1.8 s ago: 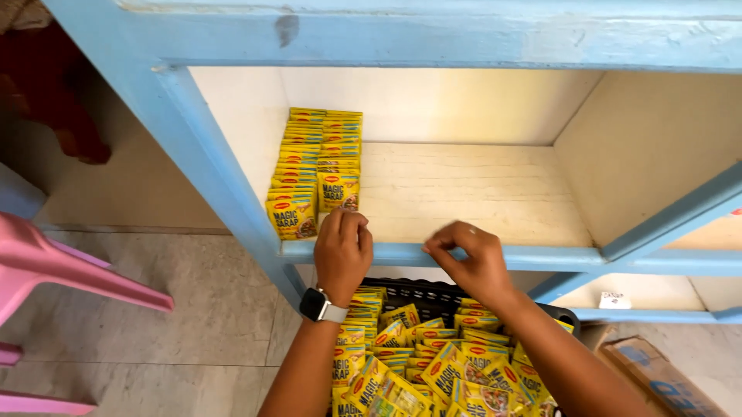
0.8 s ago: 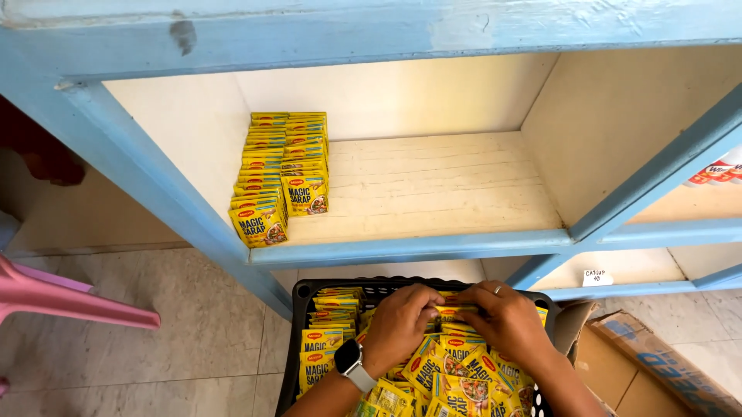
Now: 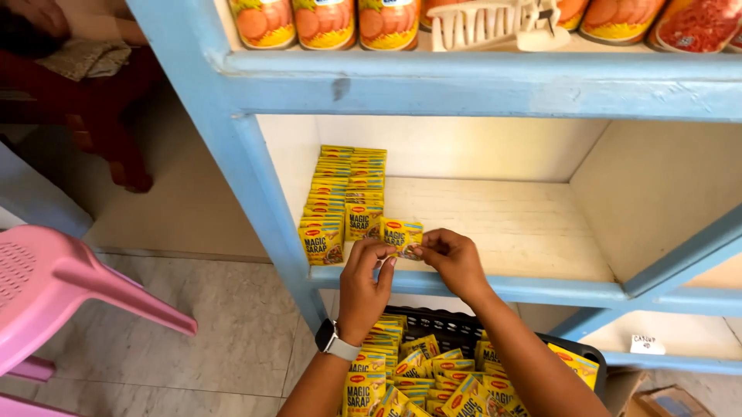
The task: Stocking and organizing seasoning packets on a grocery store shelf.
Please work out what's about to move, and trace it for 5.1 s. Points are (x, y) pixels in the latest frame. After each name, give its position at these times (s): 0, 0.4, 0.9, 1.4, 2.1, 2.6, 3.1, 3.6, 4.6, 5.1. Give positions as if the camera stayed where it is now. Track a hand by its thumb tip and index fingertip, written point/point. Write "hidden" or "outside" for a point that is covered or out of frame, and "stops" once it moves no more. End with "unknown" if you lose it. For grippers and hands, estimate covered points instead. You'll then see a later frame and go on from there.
yellow Magic Sarap seasoning packet: (401, 237) (362, 227) (363, 222) stops
yellow Magic Sarap seasoning packet: hidden hidden hidden hidden hidden (501, 339) (492, 340) (471, 341) (380, 237) (380, 227)
left hand: (393, 259)/(391, 251) (384, 254)/(381, 243) (385, 252)/(376, 240) (385, 252)/(377, 238) (385, 256)/(379, 252) (489, 343)/(484, 336) (472, 339)/(470, 339) (456, 331)/(457, 328) (372, 246)/(364, 233) (367, 242)/(360, 234)
right hand: (417, 251)/(420, 246) (382, 236)/(384, 231) (383, 232)/(389, 227) (382, 234)/(389, 231) (430, 267)/(437, 261) (523, 343)/(527, 333) (507, 353)/(515, 337) (496, 356)/(499, 339) (399, 236)/(398, 231) (393, 237)/(399, 238)

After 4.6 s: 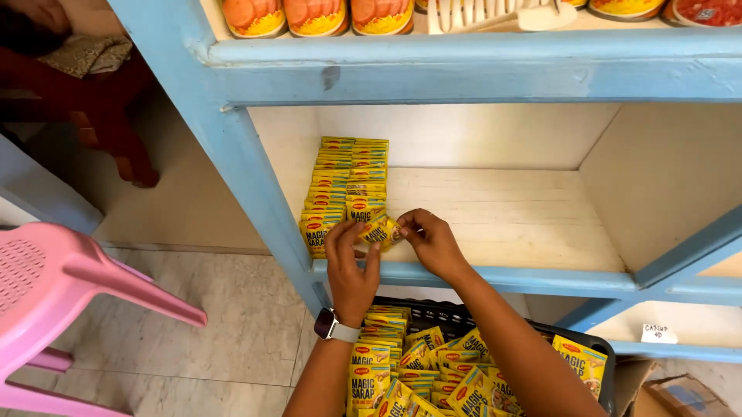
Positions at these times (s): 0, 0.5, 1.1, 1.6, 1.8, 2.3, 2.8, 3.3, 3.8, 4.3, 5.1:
yellow Magic Sarap seasoning packet: (380, 232) (381, 221) (362, 223) (364, 222) (361, 221) (360, 222) (362, 220) (362, 220) (362, 220) (362, 220) hidden
yellow Magic Sarap seasoning packet: hidden hidden hidden hidden hidden hidden hidden (562, 368) (569, 356) (440, 260) (361, 226)
left hand: (372, 241)/(364, 228) (368, 237)/(360, 229) (372, 244)/(372, 237) (373, 242)/(371, 232) (372, 242)/(370, 231) (373, 246)/(370, 241) (407, 274)/(407, 266) (531, 362)/(532, 349) (541, 353)/(530, 344) (408, 278)/(399, 269) (388, 264)/(361, 240)
right hand: (400, 230)/(400, 225) (395, 231)/(401, 233) (379, 228)/(383, 223) (382, 226)/(389, 222) (382, 229)/(388, 226) (388, 226)/(396, 224) (518, 338)/(523, 332) (565, 351)/(568, 342) (572, 358)/(584, 333) (460, 267)/(465, 260) (377, 232)/(381, 227)

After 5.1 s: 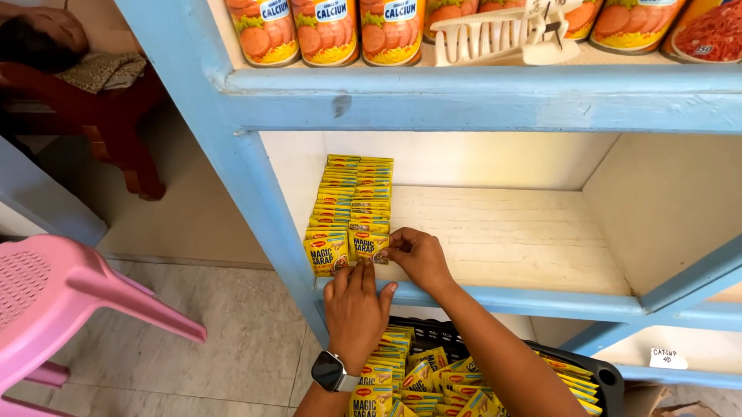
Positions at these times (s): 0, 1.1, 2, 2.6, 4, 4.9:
yellow Magic Sarap seasoning packet: hidden hidden (499, 357) (514, 355) (368, 250) (368, 249)
left hand: (395, 285)/(368, 260) (388, 291)/(360, 267) (480, 365)/(477, 357) (498, 374)/(494, 373) (382, 278)/(379, 263) (383, 283)/(381, 268)
right hand: (384, 252)/(388, 246) (384, 250)/(390, 245) (506, 347)/(509, 341) (513, 347)/(515, 343) (384, 260)/(393, 256) (386, 253)/(401, 251)

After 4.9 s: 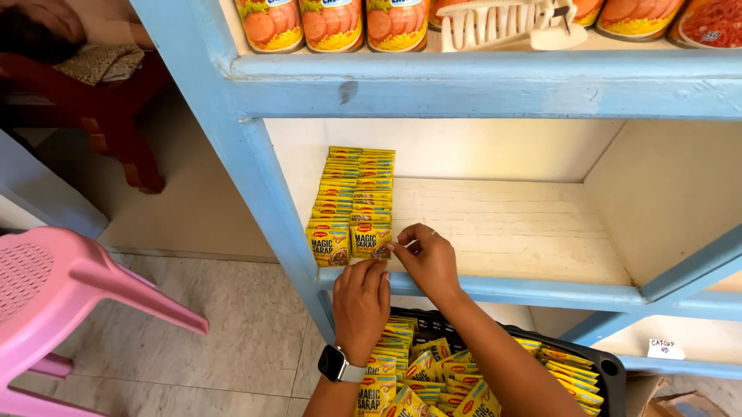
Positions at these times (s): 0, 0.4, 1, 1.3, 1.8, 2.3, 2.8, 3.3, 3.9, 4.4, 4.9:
yellow Magic Sarap seasoning packet: hidden hidden (511, 345) (508, 344) (489, 336) (404, 260) (369, 253) (371, 244) (369, 242) stops
left hand: (386, 275)/(384, 260) (411, 299)/(403, 271) (507, 379)/(502, 373) (498, 371)/(492, 365) (467, 328)/(466, 323) (383, 261)/(383, 254) (360, 257)/(354, 237) (365, 249)/(358, 229) (367, 253)/(361, 243) (364, 254)/(360, 244) (364, 259)/(359, 246)
right hand: (389, 245)/(404, 242) (490, 310)/(495, 302) (515, 343)/(519, 335) (510, 345)/(514, 340) (506, 348)/(504, 340) (414, 268)/(421, 262) (384, 261)/(390, 256) (385, 251)/(390, 248) (385, 249)/(392, 247) (388, 249)/(395, 249) (477, 344)/(474, 333)

